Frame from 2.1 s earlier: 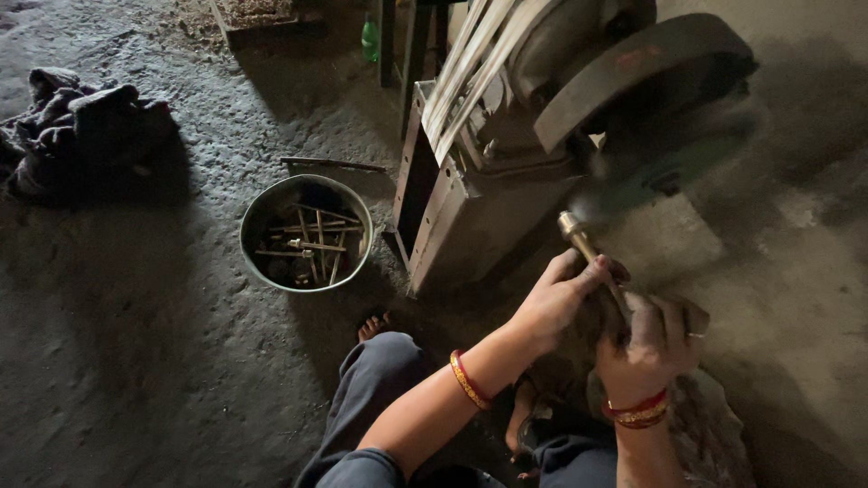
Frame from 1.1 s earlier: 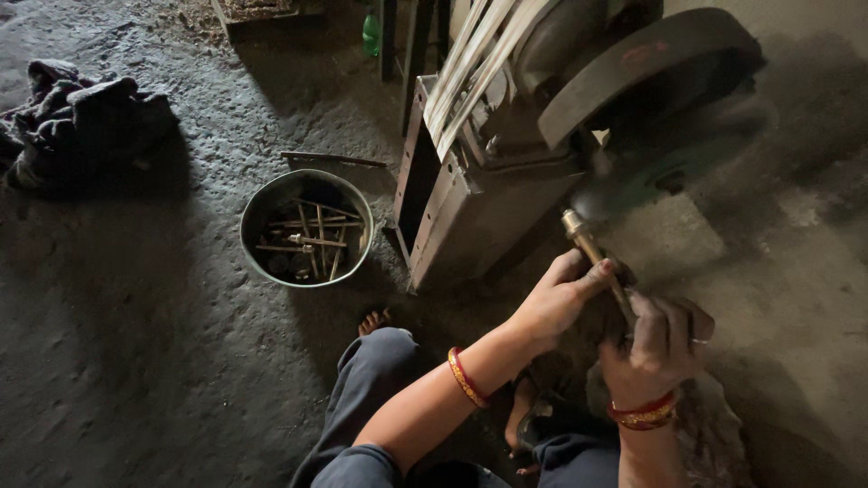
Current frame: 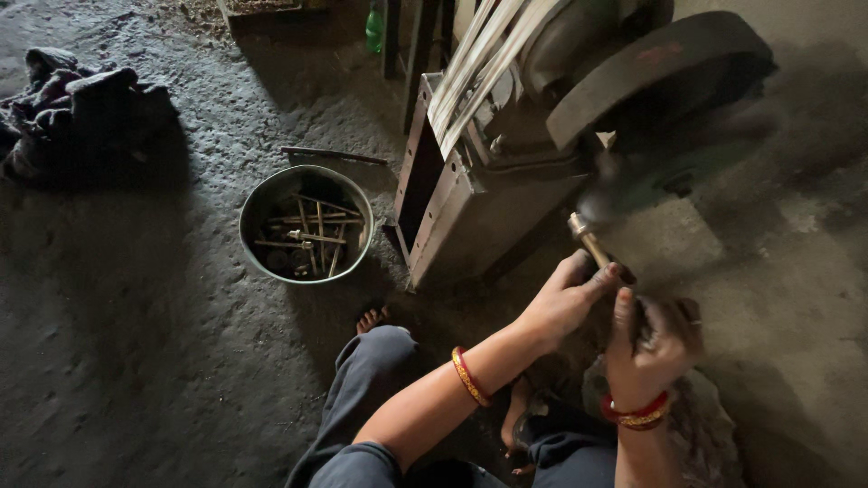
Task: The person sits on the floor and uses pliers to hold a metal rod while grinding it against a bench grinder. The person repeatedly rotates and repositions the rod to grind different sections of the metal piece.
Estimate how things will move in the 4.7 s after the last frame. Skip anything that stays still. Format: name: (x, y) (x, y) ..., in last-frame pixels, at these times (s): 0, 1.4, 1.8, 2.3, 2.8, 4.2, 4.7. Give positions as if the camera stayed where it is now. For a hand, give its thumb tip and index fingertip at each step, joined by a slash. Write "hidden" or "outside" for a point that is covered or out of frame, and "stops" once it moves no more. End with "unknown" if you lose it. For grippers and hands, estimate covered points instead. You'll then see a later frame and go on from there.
brass rod with hex head: (609, 270) (616, 275) (616, 275) (614, 275) (604, 269) (620, 358) (632, 351)
left hand: (612, 266)/(620, 263) (620, 275)/(621, 277) (621, 277)/(617, 270) (615, 274)/(620, 264) (610, 260)/(614, 261) (522, 348)/(544, 294) unknown
right hand: (625, 289)/(629, 307) (628, 302)/(629, 310) (640, 304)/(624, 317) (633, 300)/(623, 313) (614, 293)/(615, 290) (604, 343)/(598, 340) (618, 347)/(597, 340)

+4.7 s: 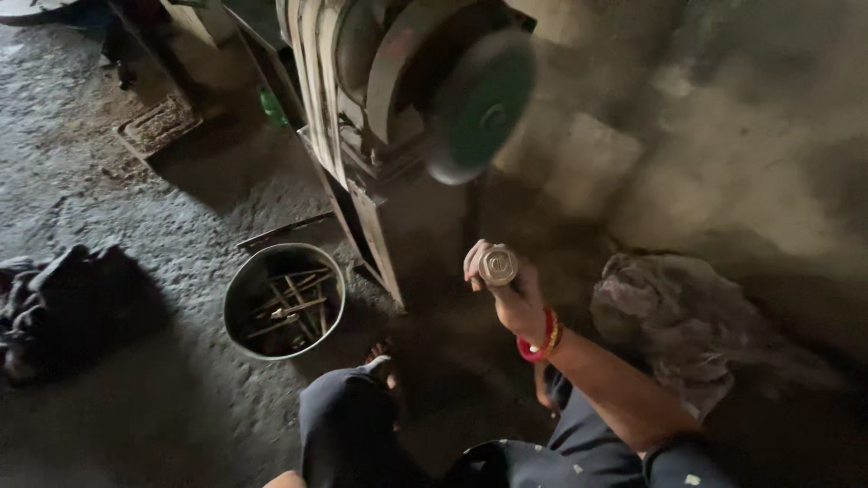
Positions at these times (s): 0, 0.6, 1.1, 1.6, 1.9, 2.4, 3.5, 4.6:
brass rod with hex head: (498, 271) (471, 255) (450, 215) (440, 196) stops
right hand: (481, 274)/(472, 277) (477, 270)/(448, 282) (481, 236)/(472, 213) (461, 215)/(462, 197) (463, 206)/(450, 195) (462, 198)/(451, 192) (481, 209)/(464, 198) (470, 209)/(470, 205)

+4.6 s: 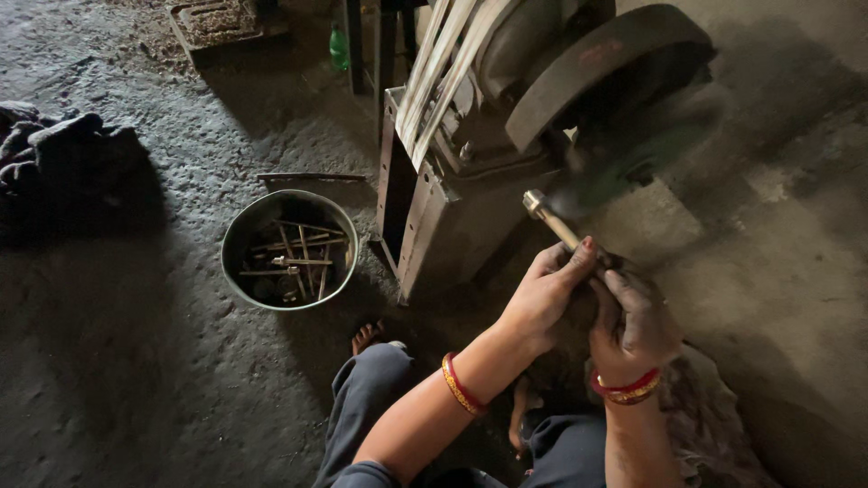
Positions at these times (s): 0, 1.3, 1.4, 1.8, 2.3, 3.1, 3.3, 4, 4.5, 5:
brass rod with hex head: (572, 240) (572, 239) (572, 239) (574, 241) (571, 241) (567, 240) (523, 257) (521, 271) (545, 228) (536, 209)
left hand: (587, 241)/(602, 255) (593, 248)/(611, 260) (591, 245)/(608, 257) (588, 240)/(605, 254) (588, 240)/(600, 252) (584, 244)/(597, 256) (545, 276)/(547, 279) (486, 274)/(490, 244) (496, 191)/(497, 171) (498, 171)/(499, 155)
right hand: (605, 275)/(612, 272) (623, 287)/(623, 281) (621, 283)/(622, 278) (611, 273)/(618, 268) (602, 273)/(612, 266) (589, 280)/(599, 278) (625, 289)/(621, 278) (571, 290)/(579, 270) (578, 268)/(597, 255) (562, 256)/(587, 244)

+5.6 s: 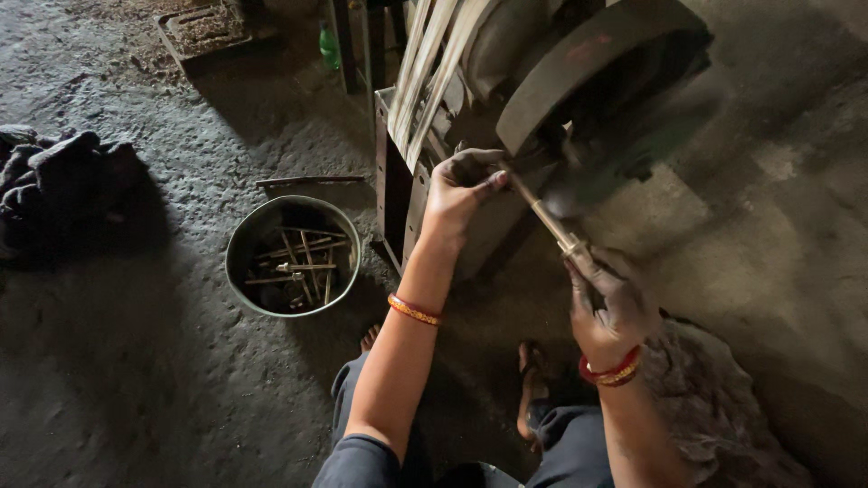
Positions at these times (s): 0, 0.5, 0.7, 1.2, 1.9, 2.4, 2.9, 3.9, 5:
left hand: (505, 176)/(502, 156) (502, 172)/(498, 155) (506, 171)/(502, 155) (503, 170)/(497, 153) (510, 176)/(507, 159) (500, 165)/(497, 158) (513, 178)/(509, 162) (502, 169)/(499, 152) (521, 181)/(517, 166)
right hand: (573, 260)/(583, 254) (569, 254)/(582, 243) (571, 259)/(587, 248) (566, 254)/(582, 244) (579, 262)/(573, 266) (569, 237)/(569, 236) (589, 259)/(581, 262) (570, 249)/(587, 241) (579, 269)/(604, 262)

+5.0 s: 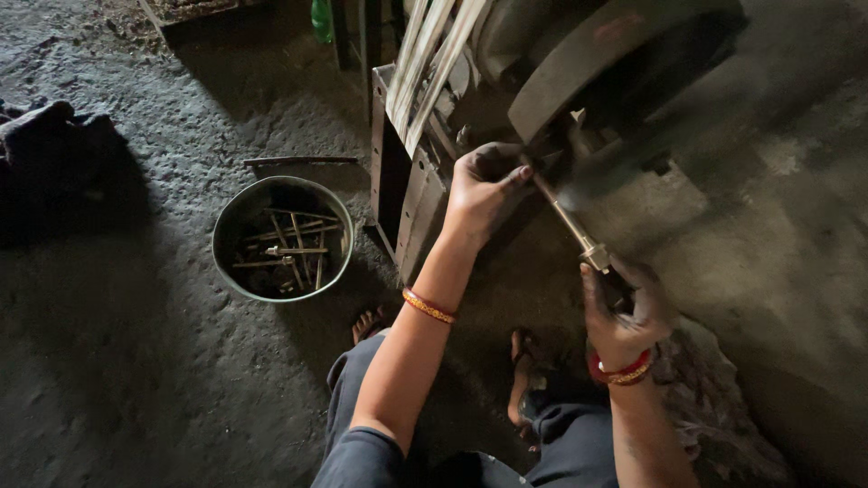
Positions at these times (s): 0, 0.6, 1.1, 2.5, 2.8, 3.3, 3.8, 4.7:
brass rod with hex head: (562, 213) (538, 188) (556, 203) (558, 203) (557, 203) (564, 208) (540, 192) (543, 197)
left hand: (530, 169)/(525, 153) (504, 153)/(500, 136) (523, 164)/(520, 146) (520, 176)/(519, 156) (522, 172)/(521, 156) (527, 177)/(526, 156) (501, 164)/(498, 138) (508, 165)/(506, 148)
right hand: (587, 264)/(614, 257) (570, 240)/(593, 231) (590, 248)/(606, 242) (602, 242)/(610, 249) (599, 247)/(613, 245) (604, 251)/(614, 253) (589, 232)/(587, 240) (586, 244)/(600, 235)

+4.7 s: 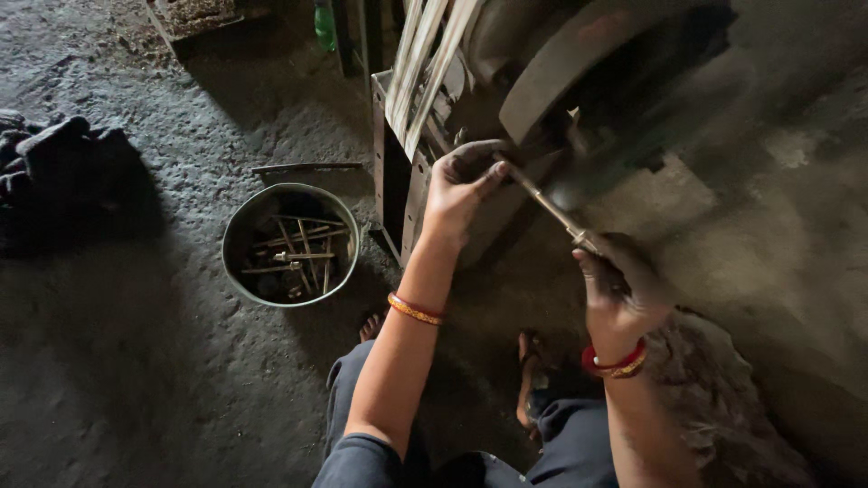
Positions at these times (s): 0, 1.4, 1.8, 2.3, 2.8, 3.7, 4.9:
brass rod with hex head: (541, 199) (554, 207) (574, 222) (580, 234) (586, 231) (573, 223) (584, 234)
left hand: (506, 168)/(504, 151) (509, 157)/(512, 160) (519, 169)/(526, 174) (529, 181)/(531, 176) (533, 183)/(527, 181) (522, 182)/(519, 168) (539, 189)/(538, 188)
right hand: (585, 246)/(598, 236) (589, 244)/(608, 231) (613, 264)/(631, 250) (592, 273)/(627, 256) (607, 265)/(627, 248) (606, 264)/(621, 250) (614, 271)/(625, 258)

